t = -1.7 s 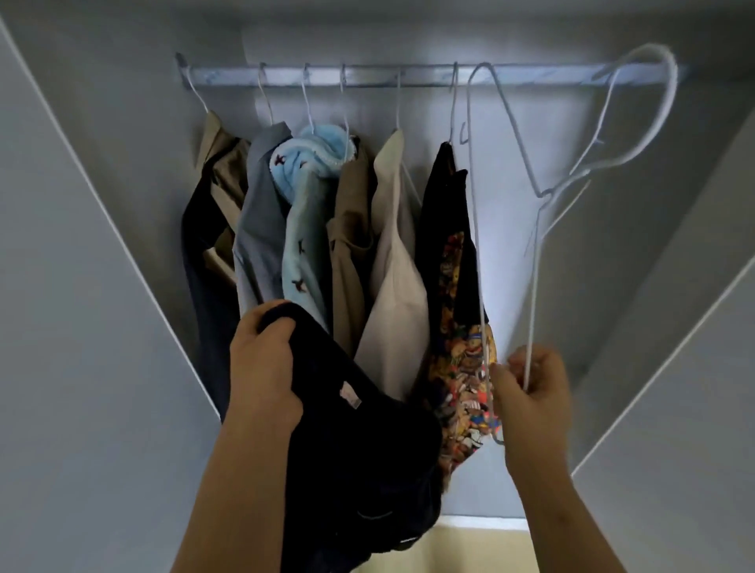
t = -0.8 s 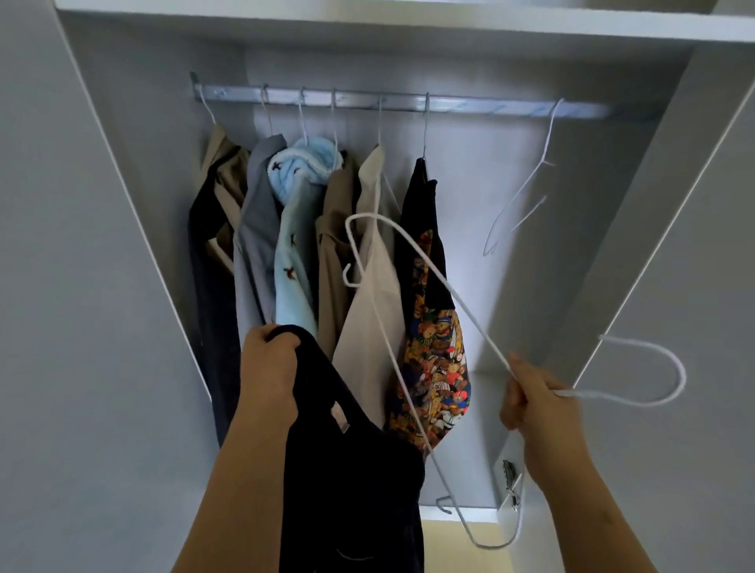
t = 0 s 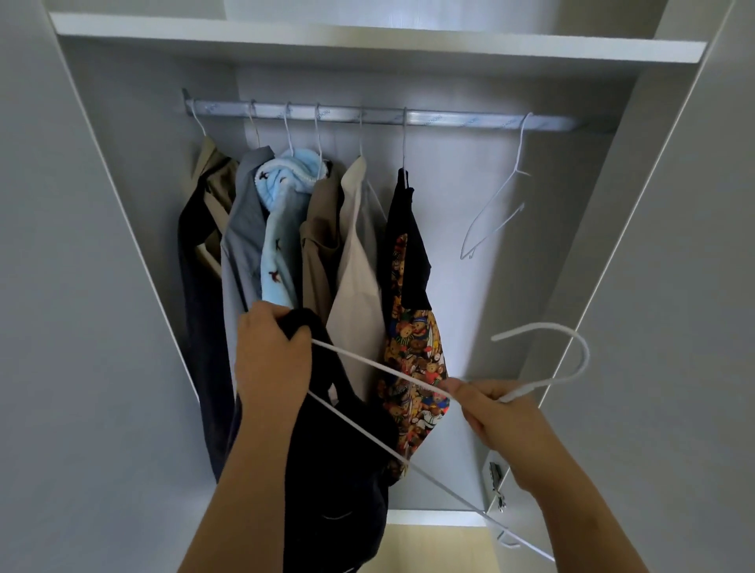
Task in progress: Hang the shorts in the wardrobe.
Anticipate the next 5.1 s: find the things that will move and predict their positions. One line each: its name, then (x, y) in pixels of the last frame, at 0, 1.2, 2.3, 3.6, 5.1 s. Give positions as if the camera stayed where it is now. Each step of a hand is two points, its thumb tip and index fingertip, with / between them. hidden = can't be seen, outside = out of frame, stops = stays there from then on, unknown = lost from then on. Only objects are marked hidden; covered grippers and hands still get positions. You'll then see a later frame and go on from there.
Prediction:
white wire hanger: (460, 408) (418, 304) (334, 271) (361, 351) (418, 351)
dark navy garment with white piping: (330, 461) (381, 453) (263, 433) (358, 482) (394, 479)
left hand: (295, 318)/(287, 311) (373, 311)/(366, 299) (273, 295)/(268, 265) (314, 368)/(314, 370) (375, 356)/(334, 378)
right hand: (445, 379)/(474, 434) (498, 339)/(497, 347) (337, 392)/(335, 382) (462, 367)/(460, 372) (474, 334)/(480, 369)

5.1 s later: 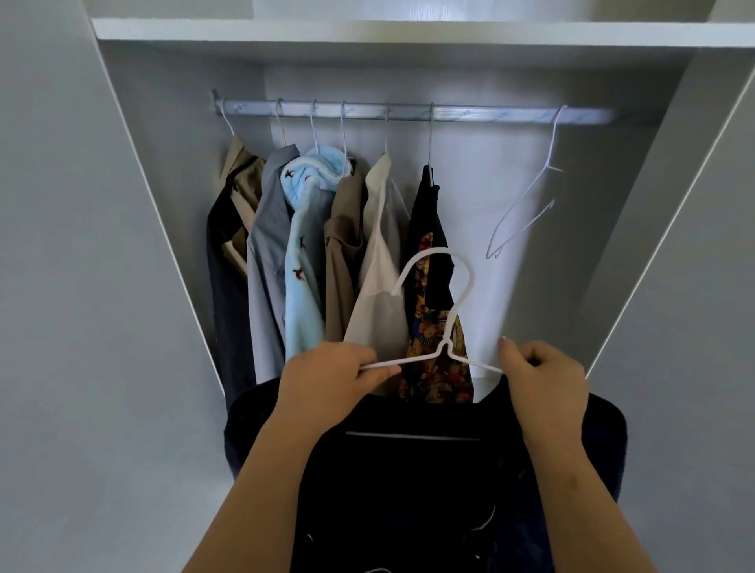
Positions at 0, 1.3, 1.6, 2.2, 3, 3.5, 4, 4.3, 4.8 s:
white wire hanger: (445, 354) (533, 433) (562, 466) (549, 387) (475, 218) (480, 144) (468, 167) (464, 174) (464, 174)
dark navy garment with white piping: (419, 484) (502, 543) (538, 566) (548, 490) (477, 315) (481, 261) (462, 274) (453, 280) (450, 287)
left hand: (400, 358)/(359, 379) (463, 386)/(458, 389) (490, 402)/(495, 412) (474, 339)/(484, 346) (447, 211)/(443, 200) (430, 190)/(435, 182) (425, 212)/(432, 187) (422, 224)/(424, 186) (406, 245)/(422, 216)
right hand: (503, 338)/(510, 375) (519, 425)/(579, 478) (567, 467)/(586, 513) (551, 405)/(547, 404) (466, 225)/(458, 221) (476, 151)/(467, 146) (461, 181)/(469, 171) (445, 212)/(452, 194) (456, 239)/(461, 223)

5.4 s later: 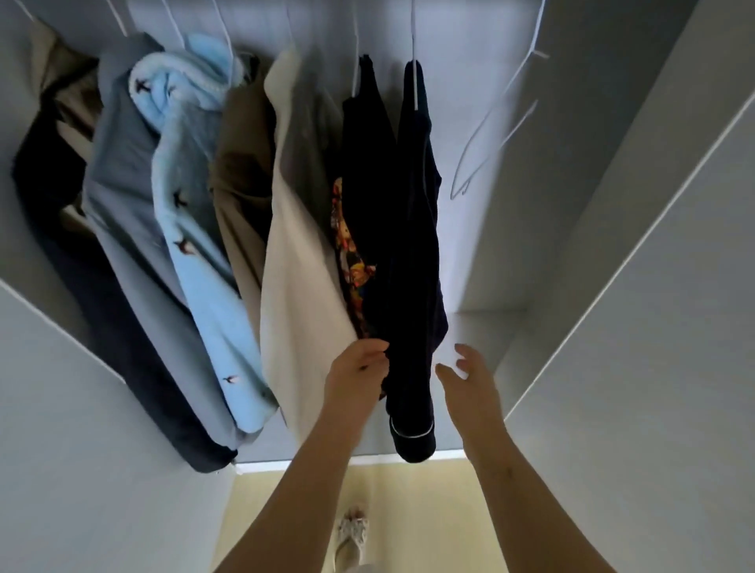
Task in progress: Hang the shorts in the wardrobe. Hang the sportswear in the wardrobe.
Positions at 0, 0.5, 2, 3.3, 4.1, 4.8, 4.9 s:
left hand: (383, 364)/(392, 347) (465, 546)/(479, 540) unknown
right hand: (439, 361)/(445, 339) outside/(514, 572) unknown

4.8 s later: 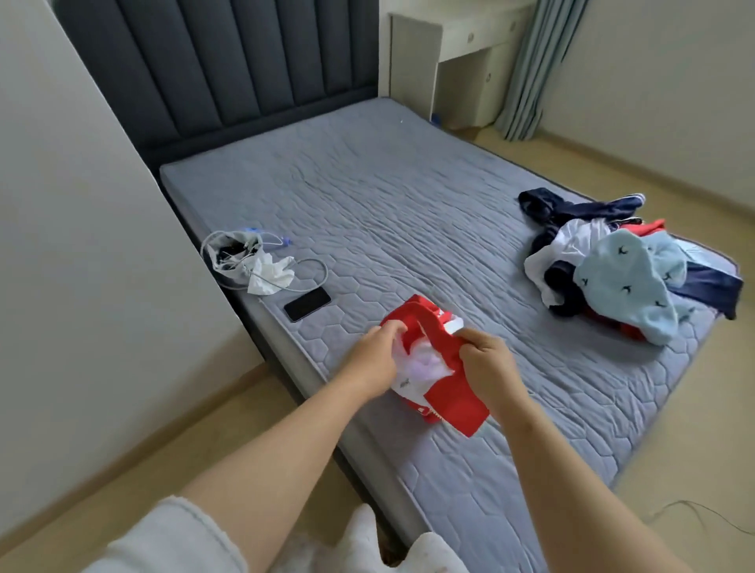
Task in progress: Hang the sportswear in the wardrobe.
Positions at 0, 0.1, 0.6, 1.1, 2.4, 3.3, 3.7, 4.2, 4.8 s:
red and white sports jacket: (427, 364) (443, 373) (377, 409) outside hidden hidden hidden hidden hidden
left hand: (382, 353)/(403, 325) (409, 360)/(426, 314) (307, 342)/(306, 337) outside unknown
right hand: (465, 355)/(436, 347) (474, 355)/(445, 346) (420, 379)/(402, 366) outside unknown

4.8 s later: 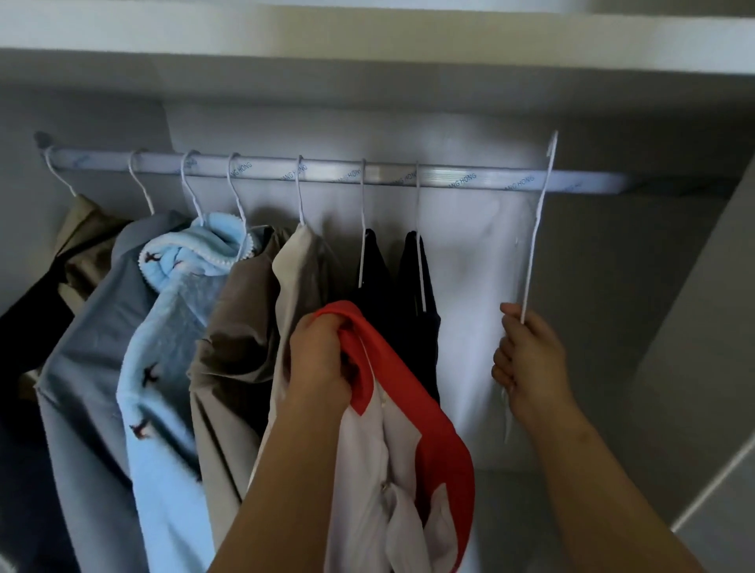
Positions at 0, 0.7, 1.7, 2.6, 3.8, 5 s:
white wire hanger: (531, 260) (580, 469) outside outside hidden outside
red and white sports jacket: (395, 455) outside outside hidden hidden hidden
left hand: (343, 309)/(348, 310) (280, 546)/(291, 535) outside unknown
right hand: (504, 322)/(496, 308) outside unknown

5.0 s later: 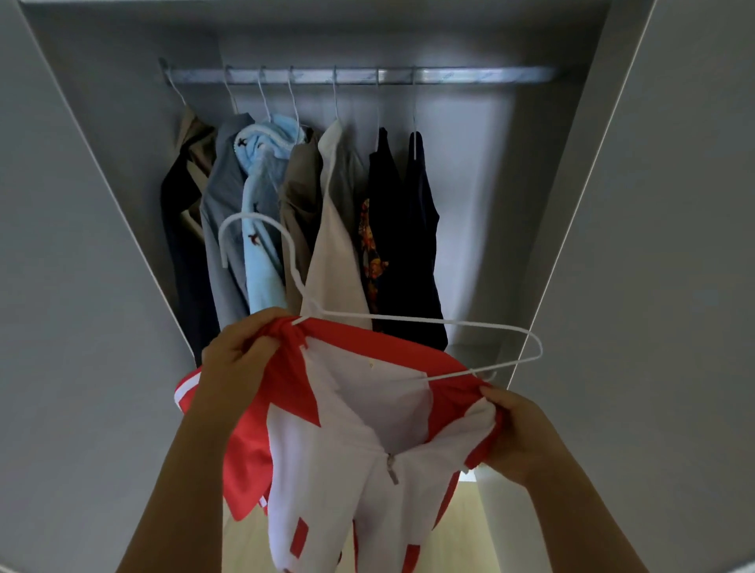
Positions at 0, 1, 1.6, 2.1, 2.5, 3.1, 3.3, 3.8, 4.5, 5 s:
white wire hanger: (324, 321) (336, 340) (377, 364) (388, 345) (443, 351) (444, 368) (436, 374) (405, 350) (450, 389) (506, 372)
red and white sports jacket: (348, 443) (369, 456) (372, 462) (400, 437) (414, 461) (417, 468) (414, 472) (390, 466) (431, 487) (498, 449)
left hand: (267, 335)/(288, 305) (296, 344)/(322, 338) (384, 361)/(371, 356) (398, 345)/(390, 354) (363, 345)/(361, 329) (398, 365)/(394, 339) (428, 363)/(420, 367) (405, 344)/(375, 353) (395, 344)/(385, 329) (409, 329)/(411, 325)
right hand: (474, 393)/(462, 382) (518, 378)/(489, 394) (481, 359)/(479, 365) (497, 338)/(492, 342) (503, 346)/(491, 366) (511, 342)/(489, 382) (495, 352)/(496, 394) (502, 347)/(494, 369) (464, 404)/(464, 426) (501, 396)/(490, 415)

